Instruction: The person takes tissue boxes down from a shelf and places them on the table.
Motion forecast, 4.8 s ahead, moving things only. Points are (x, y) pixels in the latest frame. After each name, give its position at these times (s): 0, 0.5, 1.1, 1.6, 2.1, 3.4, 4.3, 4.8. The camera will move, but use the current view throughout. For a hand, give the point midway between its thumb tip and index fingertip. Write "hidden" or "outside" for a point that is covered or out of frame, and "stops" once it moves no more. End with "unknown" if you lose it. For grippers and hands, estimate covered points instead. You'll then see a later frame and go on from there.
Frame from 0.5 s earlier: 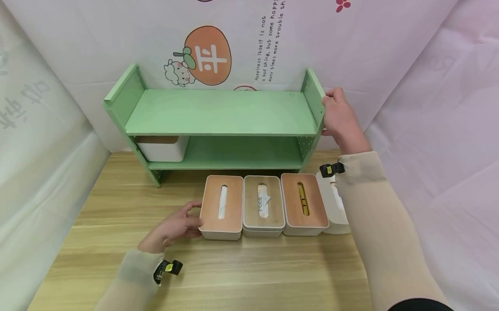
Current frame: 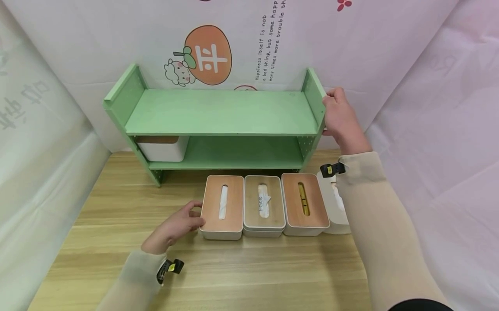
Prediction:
white tissue box with wooden lid: (164, 147) (164, 147) (165, 147) (172, 149) (173, 152) (172, 162) (163, 188) (169, 201)
left hand: (210, 213) (185, 166) (183, 155) (190, 165) (190, 172) (154, 165) (148, 194) (155, 205)

